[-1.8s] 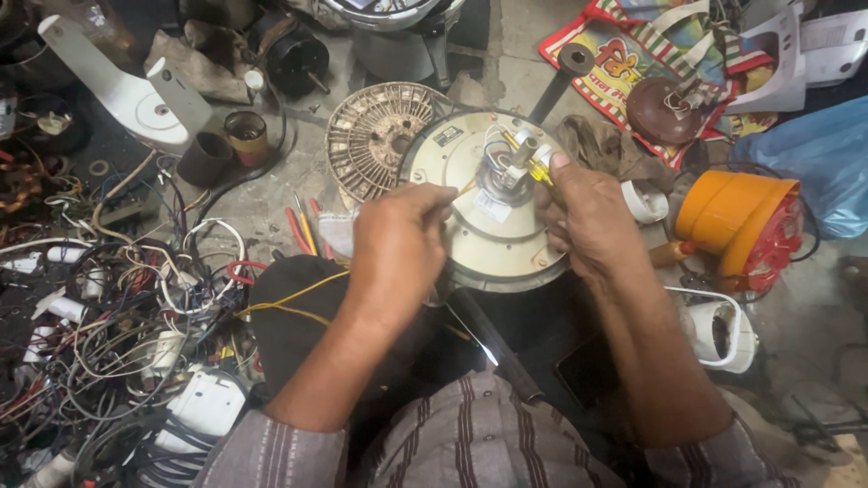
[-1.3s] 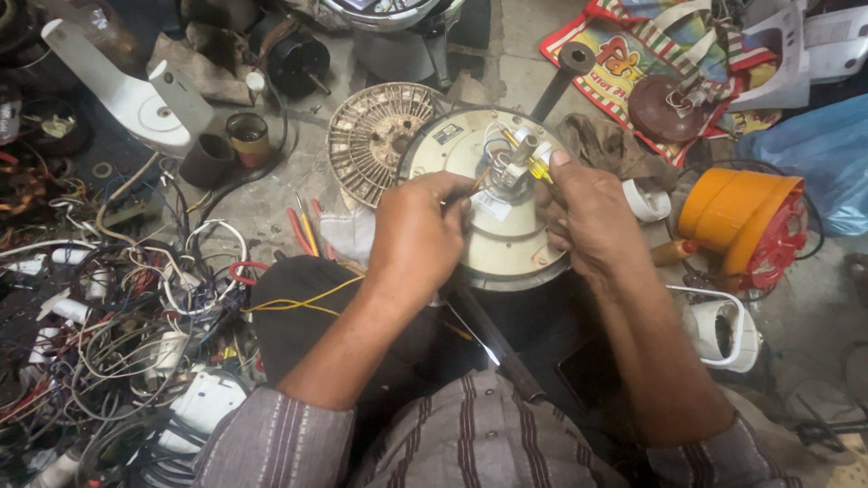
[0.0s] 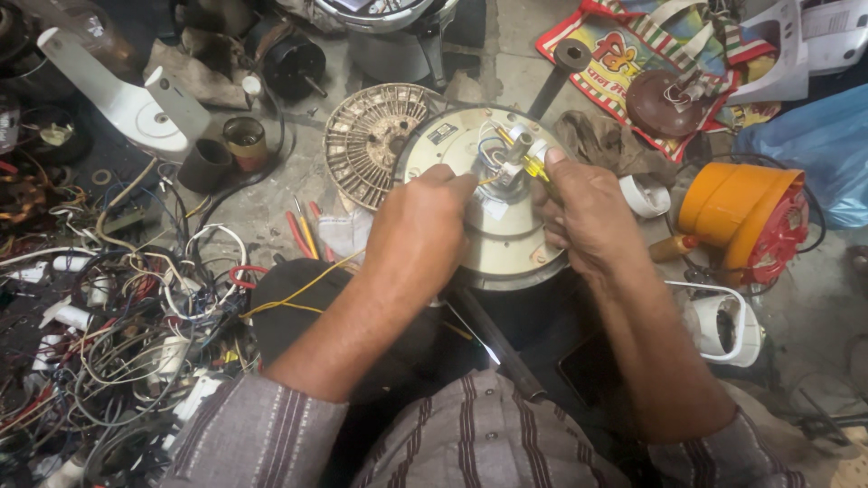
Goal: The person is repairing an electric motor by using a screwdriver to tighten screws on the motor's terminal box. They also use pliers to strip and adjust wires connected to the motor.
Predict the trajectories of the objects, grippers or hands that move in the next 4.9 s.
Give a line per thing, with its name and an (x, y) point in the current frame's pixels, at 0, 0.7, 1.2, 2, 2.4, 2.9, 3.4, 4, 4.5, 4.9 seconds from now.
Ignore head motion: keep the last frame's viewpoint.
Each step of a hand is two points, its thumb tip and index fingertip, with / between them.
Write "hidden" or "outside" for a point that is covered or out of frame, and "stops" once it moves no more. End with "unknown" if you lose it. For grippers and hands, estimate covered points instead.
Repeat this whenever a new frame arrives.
cream round ceiling fan motor: (486, 198) (485, 197) (478, 172) (393, 140) (412, 144) stops
thin yellow twin wire lead: (301, 293) (303, 291) (162, 198) hidden hidden (346, 191) (408, 214) (427, 271) (421, 270) (411, 266)
small yellow tester screwdriver: (533, 165) (530, 165) (504, 146) (416, 122) (574, 144) (529, 199) (508, 236) (465, 313) (456, 293) (459, 280)
left hand: (452, 216)/(470, 186) (446, 205)/(455, 190) (166, 216)/(168, 200) (183, 209)/(175, 197) (202, 202)/(196, 197) (348, 209)/(346, 195) (401, 231)/(404, 215) (409, 279)/(410, 273) (410, 278)/(401, 275) (397, 277)/(391, 272)
right hand: (556, 153)/(541, 195) (556, 152)/(543, 194) (522, 134)/(513, 176) (430, 128)/(434, 145) (554, 161)/(564, 145) (533, 210)/(541, 206) (445, 222)/(443, 218) (451, 284)/(453, 269) (460, 273)/(443, 251) (452, 276)/(440, 254)

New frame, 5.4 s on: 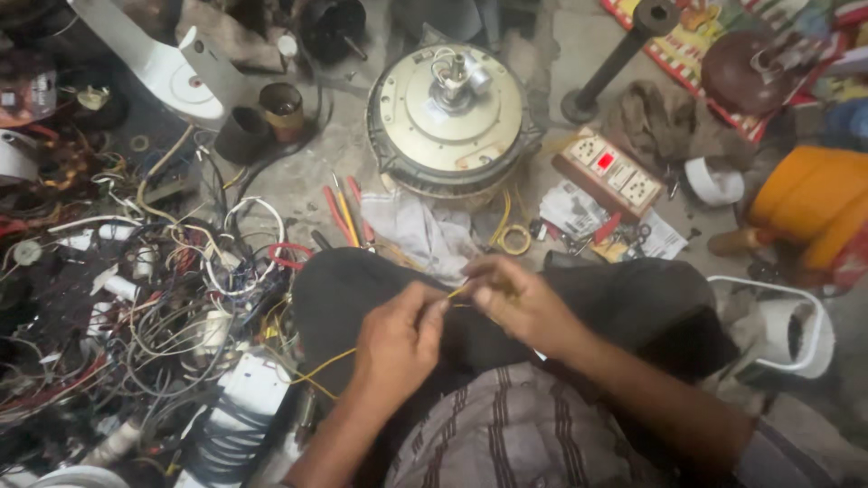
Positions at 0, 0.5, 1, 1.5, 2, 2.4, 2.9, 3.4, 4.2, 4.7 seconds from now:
thin yellow twin wire lead: (457, 293) (309, 276) (215, 277) (214, 277) (253, 283) (322, 257) (316, 254) (307, 261) (299, 260) (343, 201)
small yellow tester screwdriver: (502, 287) hidden hidden hidden (408, 221) stops
long screwdriver with green handle and yellow shaft: (347, 214) (347, 214) (341, 214) (366, 149) (639, 178) (579, 233) (588, 232) (628, 164) (622, 140) (638, 143)
left hand: (446, 305)/(442, 305) (303, 301)/(311, 299) (214, 301)/(215, 301) (217, 304)/(226, 327) (241, 287)/(253, 304) (320, 274)/(318, 277) (316, 270)/(313, 268) (305, 277)/(300, 279) (291, 282)/(286, 281) (341, 216)/(343, 212)
right hand: (486, 288)/(475, 280) (412, 228)/(403, 219) (349, 240)/(364, 230) (373, 159)/(366, 151) (602, 191)/(608, 183) (560, 250)/(556, 238) (561, 252)/(558, 239) (599, 174)/(603, 159) (601, 129)/(613, 126) (620, 144)/(634, 147)

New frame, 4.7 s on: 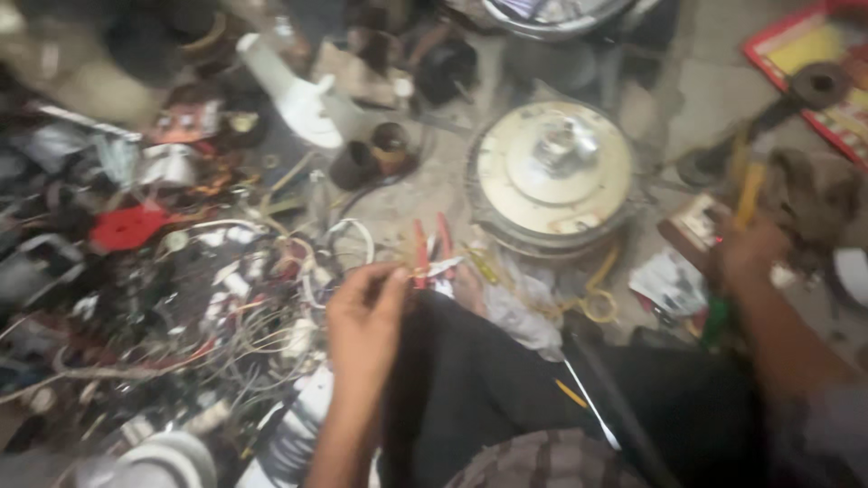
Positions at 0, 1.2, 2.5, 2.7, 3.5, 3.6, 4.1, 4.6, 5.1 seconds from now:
cream round ceiling fan motor: (555, 172) (555, 172) (640, 221) (646, 234) (629, 226) stops
thin yellow twin wire lead: (404, 258) (381, 278) (594, 215) (627, 213) (605, 204) (602, 204) (611, 224) (605, 222) (590, 230)
long screwdriver with green handle and yellow shaft: (742, 217) (597, 210) (760, 223) (770, 244) (753, 238) (754, 237) (744, 241) stops
left hand: (400, 273)/(403, 268) (374, 283)/(370, 273) (546, 232)/(564, 220) (590, 238)/(596, 222) (576, 238)/(572, 214) (574, 236)/(571, 211) (587, 256)/(582, 239) (579, 254)/(575, 239) (564, 271)/(566, 233)
right hand: (719, 214)/(736, 219) (599, 224)/(601, 204) (771, 241)/(736, 264) (781, 260)/(750, 277) (777, 255)/(744, 276) (781, 254)/(745, 276) (764, 255)/(735, 275) stops

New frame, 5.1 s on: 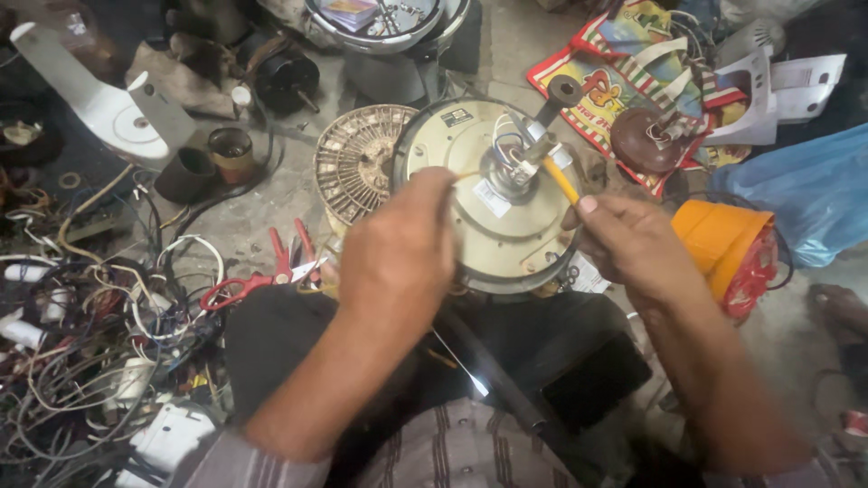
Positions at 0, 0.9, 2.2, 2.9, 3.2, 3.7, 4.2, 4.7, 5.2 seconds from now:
cream round ceiling fan motor: (488, 192) (515, 188) (479, 206) (484, 205) (490, 202) (514, 200) (517, 206) (518, 212) (512, 215)
thin yellow twin wire lead: (464, 176) (435, 176) (463, 170) (473, 179) (473, 208) (316, 198) (343, 271) stops
long screwdriver with green handle and yellow shaft: (572, 195) (559, 204) (557, 217) (561, 218) (564, 222) (586, 219) (572, 226) (572, 232) (566, 235)
left hand: (448, 216)/(446, 181) (431, 204)/(429, 194) (440, 191)/(445, 175) (448, 206)/(458, 182) (467, 214)/(468, 203) (310, 182)/(314, 175) (330, 221)/(329, 220) (337, 222)/(341, 220) (331, 218)/(330, 214)
right hand: (587, 201)/(570, 224) (569, 214)/(553, 232) (576, 225)/(555, 245) (577, 227)/(560, 247) (577, 229)/(566, 248) (597, 227)/(587, 251) (586, 235)/(573, 257) (583, 240)/(568, 258) (577, 242)/(563, 263)

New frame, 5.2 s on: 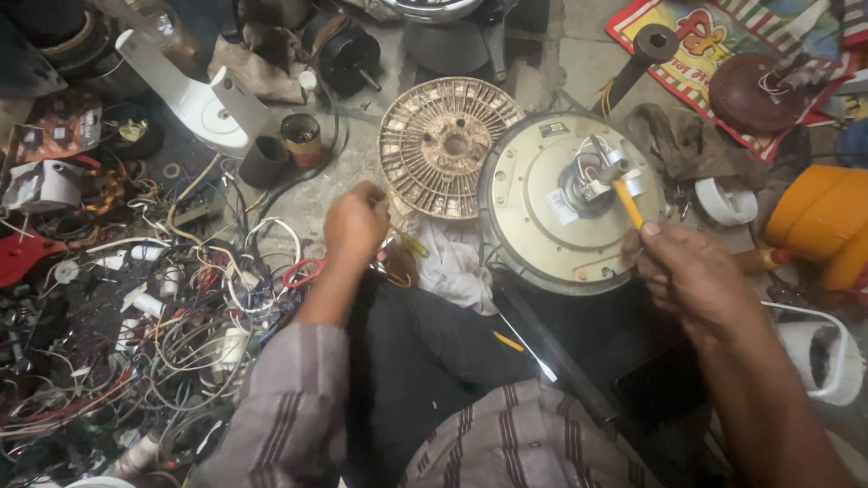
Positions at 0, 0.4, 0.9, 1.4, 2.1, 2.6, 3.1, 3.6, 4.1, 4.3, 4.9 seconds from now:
cream round ceiling fan motor: (571, 202) (576, 195) (578, 188) (577, 193) (570, 201) (579, 209) (583, 205) (585, 195) (562, 193) (558, 193) (551, 194)
thin yellow twin wire lead: (396, 258) (417, 199) (549, 200) (333, 203) (376, 362) (365, 343) (264, 222) (457, 172) (540, 184) stops
long screwdriver with green handle and yellow shaft: (637, 221) (634, 219) (634, 214) (634, 217) (630, 221) (633, 230) (636, 226) (637, 218) (622, 212) (618, 213) (611, 215)
left hand: (383, 202)/(382, 198) (408, 217)/(415, 193) (530, 226)/(535, 207) (284, 137)/(283, 135) (362, 375)/(350, 376) (358, 327)/(359, 326) (221, 163)/(216, 160) (451, 176)/(449, 160) (530, 192)/(527, 183) stops
right hand: (650, 229)/(631, 253) (645, 228)/(626, 250) (644, 222)/(623, 242) (645, 225)/(626, 244) (641, 232)/(623, 248) (642, 237)/(624, 256) (645, 234)/(627, 253) (648, 225)/(628, 244) (631, 220)/(611, 239) (628, 220)/(609, 241) (622, 222)/(604, 243)

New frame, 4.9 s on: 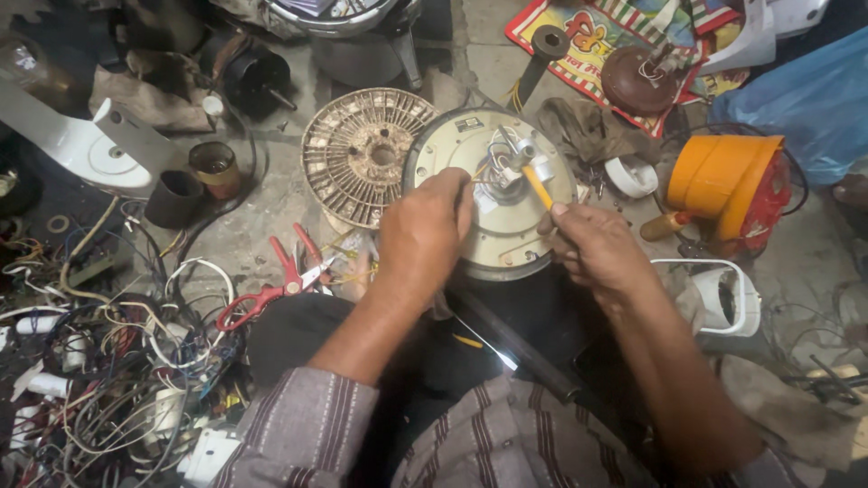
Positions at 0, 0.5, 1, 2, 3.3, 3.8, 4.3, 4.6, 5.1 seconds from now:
cream round ceiling fan motor: (490, 191) (488, 192) (487, 191) (486, 188) (480, 171) (453, 168) (418, 172) (401, 169) (387, 141)
thin yellow twin wire lead: (479, 179) (479, 173) (478, 172) (481, 171) (143, 327) (273, 346) (312, 292) (312, 292) hidden
long screwdriver with green handle and yellow shaft: (548, 203) (547, 202) (548, 202) (548, 200) (536, 178) (509, 171) (478, 169) (460, 159) (434, 130)
left hand: (470, 193)/(463, 185) (474, 191)/(458, 195) (474, 189)/(458, 193) (465, 205)/(474, 193) (161, 327)/(175, 328) (251, 233)/(257, 226) (350, 208)/(371, 188) (317, 204)/(339, 179) (303, 177)/(313, 166)
right hand: (559, 209)/(546, 231) (559, 209)/(545, 231) (558, 207)/(545, 230) (559, 204)/(544, 229) (548, 184)/(532, 204) (522, 177)/(508, 198) (490, 172)/(478, 199) (470, 163)/(460, 189) (443, 133)/(437, 155)

